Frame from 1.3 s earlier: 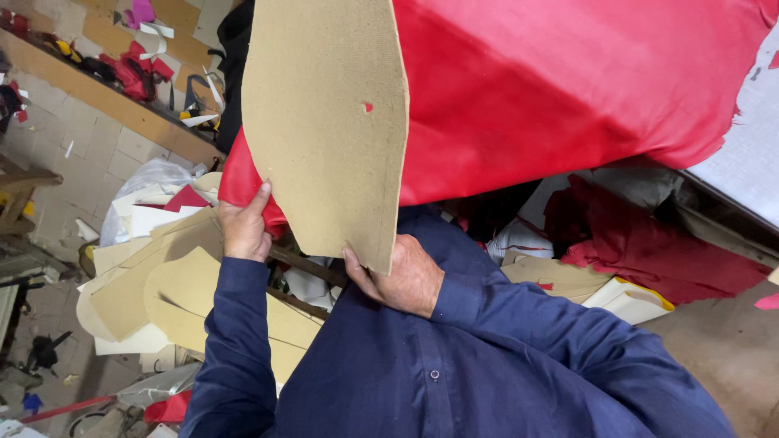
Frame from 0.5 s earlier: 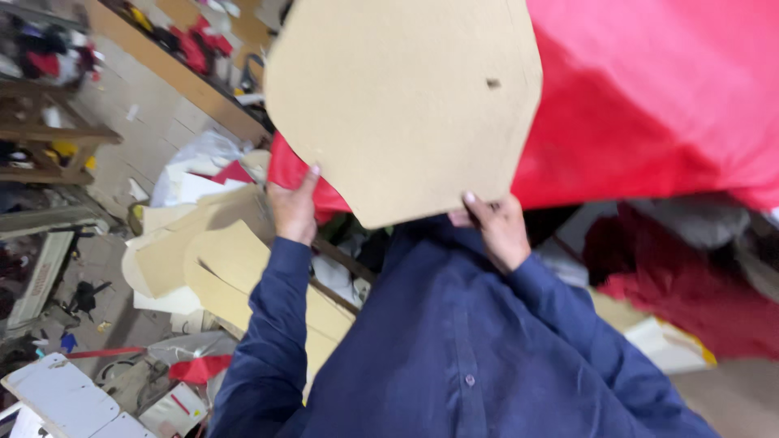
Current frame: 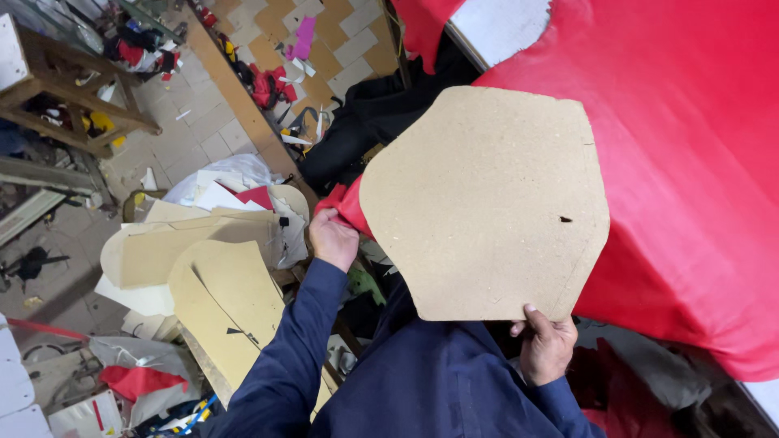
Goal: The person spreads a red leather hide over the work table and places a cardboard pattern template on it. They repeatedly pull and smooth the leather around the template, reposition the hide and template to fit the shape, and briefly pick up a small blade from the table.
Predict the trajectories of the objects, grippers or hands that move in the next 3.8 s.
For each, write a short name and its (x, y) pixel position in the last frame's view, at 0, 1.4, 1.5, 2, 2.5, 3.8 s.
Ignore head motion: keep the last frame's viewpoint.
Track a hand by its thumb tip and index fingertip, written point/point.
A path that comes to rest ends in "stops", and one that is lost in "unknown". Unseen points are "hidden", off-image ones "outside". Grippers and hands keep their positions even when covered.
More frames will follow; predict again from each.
tan cardboard pattern template: (484, 204) (495, 121) (493, 134) (463, 194) (469, 184) (475, 173)
red leather hide: (676, 158) (742, 188) (737, 183) (701, 175) (706, 177) (625, 245)
left hand: (332, 195)/(343, 180) (316, 185)/(311, 167) (318, 185)/(313, 168) (318, 187)/(320, 173) (320, 191)/(323, 176) (313, 184)/(318, 173)
right hand: (530, 305)/(531, 298) (493, 300)/(498, 264) (499, 302)/(506, 264) (491, 276)/(497, 261) (561, 257)/(548, 235) (513, 251)/(497, 255)

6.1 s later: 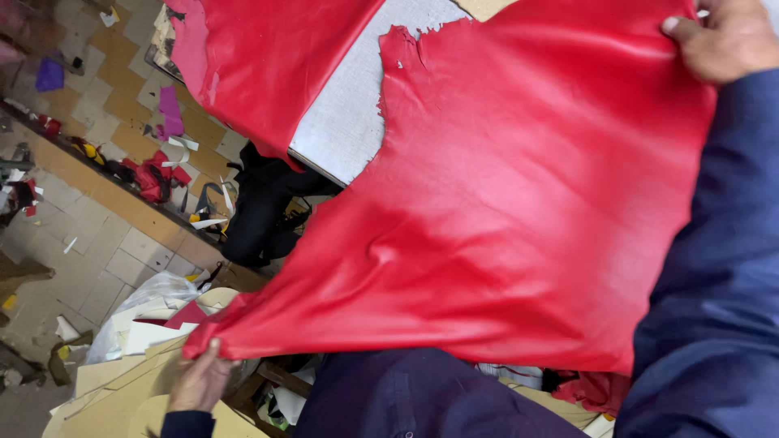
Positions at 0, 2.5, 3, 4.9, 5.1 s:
tan cardboard pattern template: (484, 6) (484, 6) (484, 6) (622, 9) (635, 84)
red leather hide: (536, 201) (538, 208) (514, 167) (619, 280) (619, 280)
left hand: (223, 331)/(225, 316) (315, 108)/(310, 84) (458, 21)/outside outside (503, 56)/(505, 18)
right hand: (654, 15)/(656, 9) outside (634, 79)/(660, 65) (729, 140)/(689, 104) (768, 158)/(752, 122)

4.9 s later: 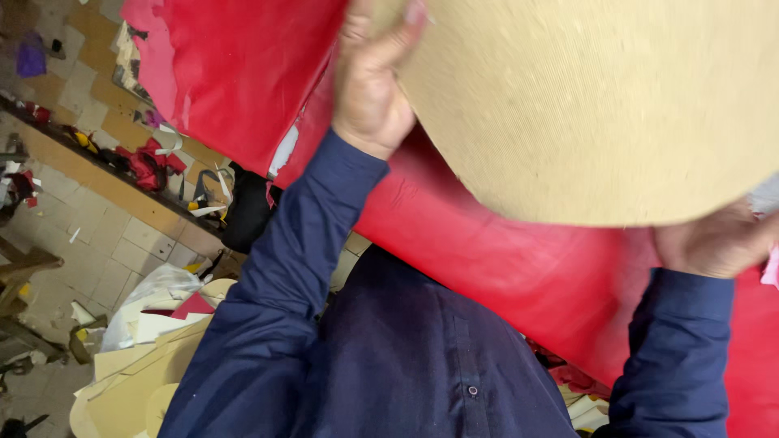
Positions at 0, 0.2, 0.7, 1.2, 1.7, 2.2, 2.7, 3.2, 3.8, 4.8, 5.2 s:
tan cardboard pattern template: (596, 79) (621, 130) (561, 171) (563, 177) (577, 162) (571, 159) (551, 170) (532, 179) (553, 161) (558, 156) (640, 119)
left hand: (409, 20)/outside (484, 85)/(487, 41) (440, 268)/(425, 205) (435, 270)/(425, 214) (442, 275)/(426, 218) (412, 200)/(398, 140) (403, 178)/(412, 151) (394, 171)/(407, 146) (398, 159)/(411, 125) (399, 167)/(377, 126) (536, 262)/(550, 230)
right hand: (716, 185)/(682, 134) (757, 198)/(749, 151) (650, 238)/(714, 194) (642, 238)/(700, 198) (649, 234)/(702, 195) (581, 266)/(629, 246) (635, 264)/(635, 261) (613, 268)/(636, 259) (627, 249)/(659, 235) (639, 255)/(668, 236) (583, 236)/(599, 215)

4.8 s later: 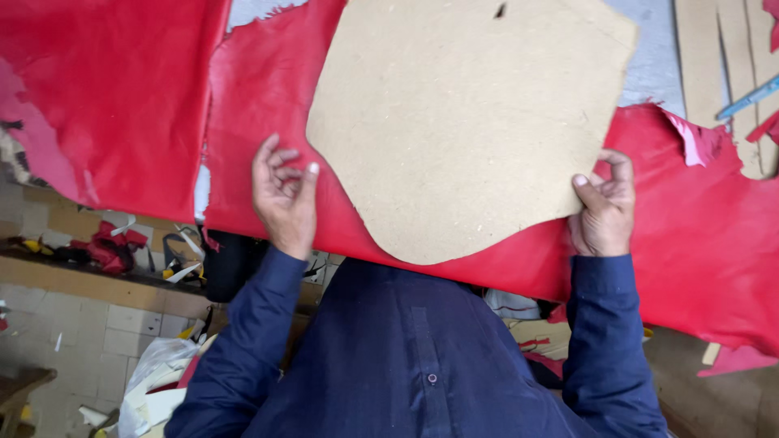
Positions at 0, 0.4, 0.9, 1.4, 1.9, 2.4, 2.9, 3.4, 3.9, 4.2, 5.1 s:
tan cardboard pattern template: (469, 109) (516, 50) (489, 118) (474, 107) (447, 125) (461, 114) (470, 124) (469, 120) (446, 125) (443, 116) (441, 128)
left hand: (320, 171)/(284, 138) (458, 218)/(455, 184) (422, 244)/(452, 237) (320, 160)/(322, 130) (308, 148)/(312, 128) (308, 140)/(310, 123) (313, 142)/(310, 122) (314, 136)/(301, 110) (301, 127)/(307, 110) stops
right hand: (574, 178)/(593, 151) (517, 178)/(525, 153) (602, 169)/(611, 123) (561, 173)/(595, 127) (555, 173)/(585, 145) (557, 172)/(575, 143) (566, 195)/(579, 165) (571, 196)/(579, 170) (555, 182)/(561, 173) (560, 182)/(571, 162) unknown

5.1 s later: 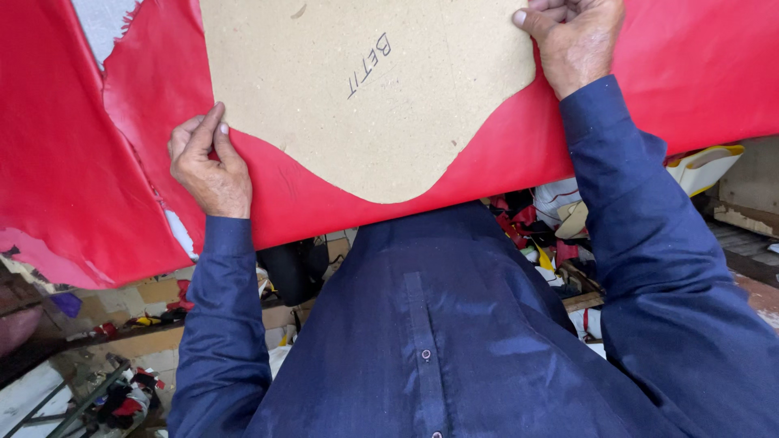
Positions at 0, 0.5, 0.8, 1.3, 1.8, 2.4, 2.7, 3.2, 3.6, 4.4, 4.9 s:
tan cardboard pattern template: (371, 49) (368, 58) (370, 64) (374, 65) (374, 65) (374, 65) (381, 58) (418, 62) (415, 62) (377, 45) (354, 28)
red leather hide: (511, 140) (511, 140) (511, 140) (551, 42) (541, 33) outside outside outside (326, 43) (314, 52) (283, 62)
left hand: (221, 125)/(218, 104) (220, 130)/(217, 106) (222, 132)/(218, 108) outside outside outside outside outside outside outside outside

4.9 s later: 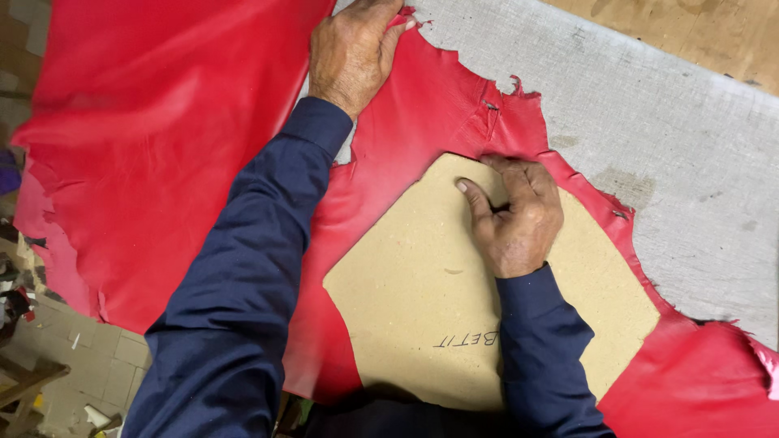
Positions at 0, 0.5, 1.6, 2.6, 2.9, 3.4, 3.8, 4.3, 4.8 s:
tan cardboard pattern template: (487, 290) (479, 298) (479, 299) (482, 298) (480, 302) (476, 306) (493, 292) (548, 355) (500, 294)
red leather hide: (389, 195) (562, 413) stops
right hand: (461, 187)/(496, 171) (457, 183)/(473, 166) (611, 328)/(634, 304) (645, 336)/(642, 309) (602, 324)/(641, 307) (577, 299)/(647, 292) (591, 306)/(641, 298) (600, 313)/(650, 300) (605, 314)/(654, 300)

